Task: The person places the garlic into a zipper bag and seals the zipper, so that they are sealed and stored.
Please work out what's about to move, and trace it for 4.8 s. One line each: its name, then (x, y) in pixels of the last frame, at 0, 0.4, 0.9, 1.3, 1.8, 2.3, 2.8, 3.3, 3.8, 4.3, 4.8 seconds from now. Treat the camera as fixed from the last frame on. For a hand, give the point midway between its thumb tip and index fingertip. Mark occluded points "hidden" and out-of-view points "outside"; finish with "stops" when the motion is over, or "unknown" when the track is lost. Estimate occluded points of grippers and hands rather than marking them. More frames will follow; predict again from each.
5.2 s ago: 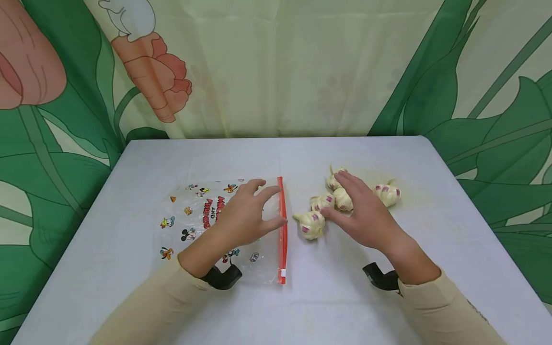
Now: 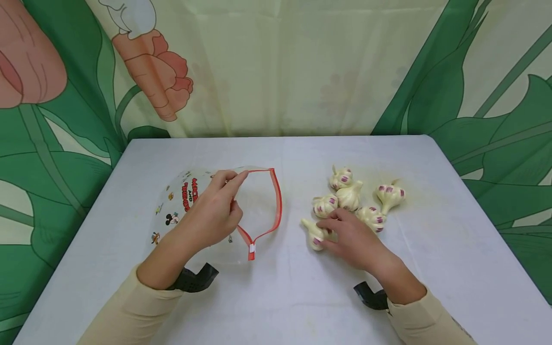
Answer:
white garlic bulb with purple marks: (317, 236) (317, 236) (312, 229) (298, 219) (269, 220) (261, 226) hidden hidden hidden hidden hidden
white garlic bulb with purple marks: (325, 206) (325, 206) (325, 206) (325, 206) (325, 206) (325, 206) (325, 206) (325, 206) (325, 206) (323, 208) (314, 215)
left hand: (243, 189) (246, 190) (250, 193) (252, 193) stops
right hand: (323, 236) (321, 238) (319, 230) (304, 221) (274, 220) (262, 226) (274, 221) (286, 216) (316, 205) (328, 204) (320, 214)

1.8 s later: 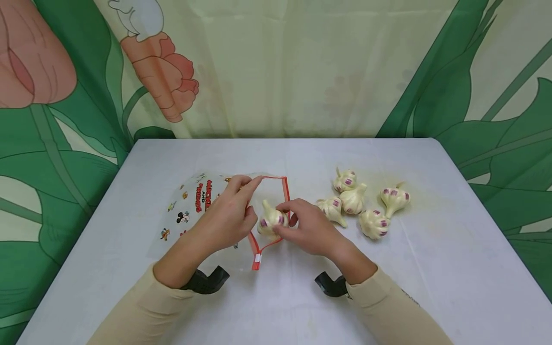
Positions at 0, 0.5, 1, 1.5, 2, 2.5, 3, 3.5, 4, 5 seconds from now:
white garlic bulb with purple marks: (330, 208) (330, 208) (330, 208) (330, 208) (330, 208) (326, 210) (317, 217) (304, 212) (279, 218) (265, 223)
right hand: (278, 221) (266, 227) (277, 223) (289, 217) (319, 207) (331, 206) (324, 216) (311, 212) (282, 216) (270, 224)

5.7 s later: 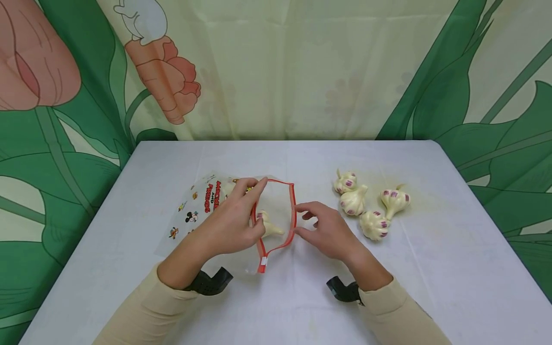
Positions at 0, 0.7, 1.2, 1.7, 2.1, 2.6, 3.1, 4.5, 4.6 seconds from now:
white garlic bulb with purple marks: (374, 225) (372, 224) (369, 224) (357, 225) (351, 228) (346, 228) (338, 226) (273, 224) (271, 224)
right hand: (299, 220) (377, 212) (386, 219) (371, 226) (364, 225) (362, 229) (355, 226) (289, 228) (288, 227)

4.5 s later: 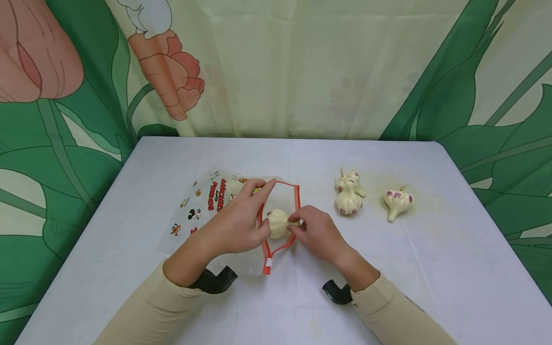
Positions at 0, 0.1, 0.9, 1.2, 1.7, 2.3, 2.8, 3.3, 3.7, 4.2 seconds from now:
white garlic bulb with purple marks: (277, 223) (274, 223) (266, 217) (267, 215) (265, 213) hidden hidden hidden hidden hidden
right hand: (292, 227) (291, 226) (278, 222) (281, 219) (280, 216) (266, 221) (287, 215) (337, 191) (350, 187) (356, 191)

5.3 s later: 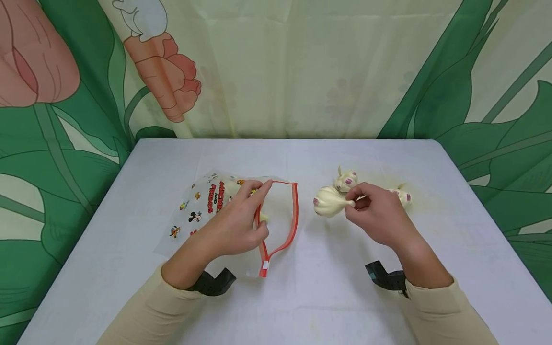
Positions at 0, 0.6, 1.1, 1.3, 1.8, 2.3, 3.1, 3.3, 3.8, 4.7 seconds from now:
white garlic bulb with purple marks: (329, 201) (291, 224) (279, 224) (275, 223) (269, 220) (263, 218) hidden hidden hidden hidden
right hand: (352, 207) (313, 228) (300, 226) (295, 227) (286, 225) (275, 222) (260, 228) (263, 226) (291, 219) (402, 194)

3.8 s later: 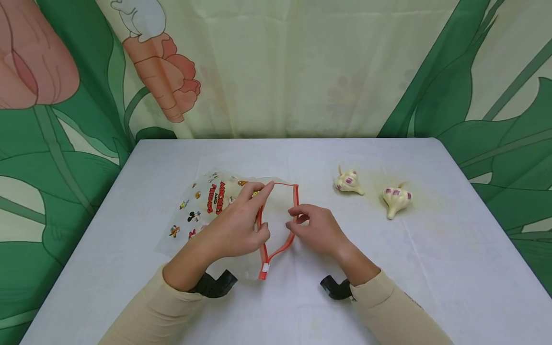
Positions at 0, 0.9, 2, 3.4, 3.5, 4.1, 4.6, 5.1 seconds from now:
white garlic bulb with purple marks: (396, 198) (395, 197) (389, 199) (308, 223) (302, 225) (280, 227) (273, 225) (268, 221)
right hand: (291, 219) (403, 193) (405, 204) (328, 225) (322, 227) (298, 227) (289, 230) (285, 225)

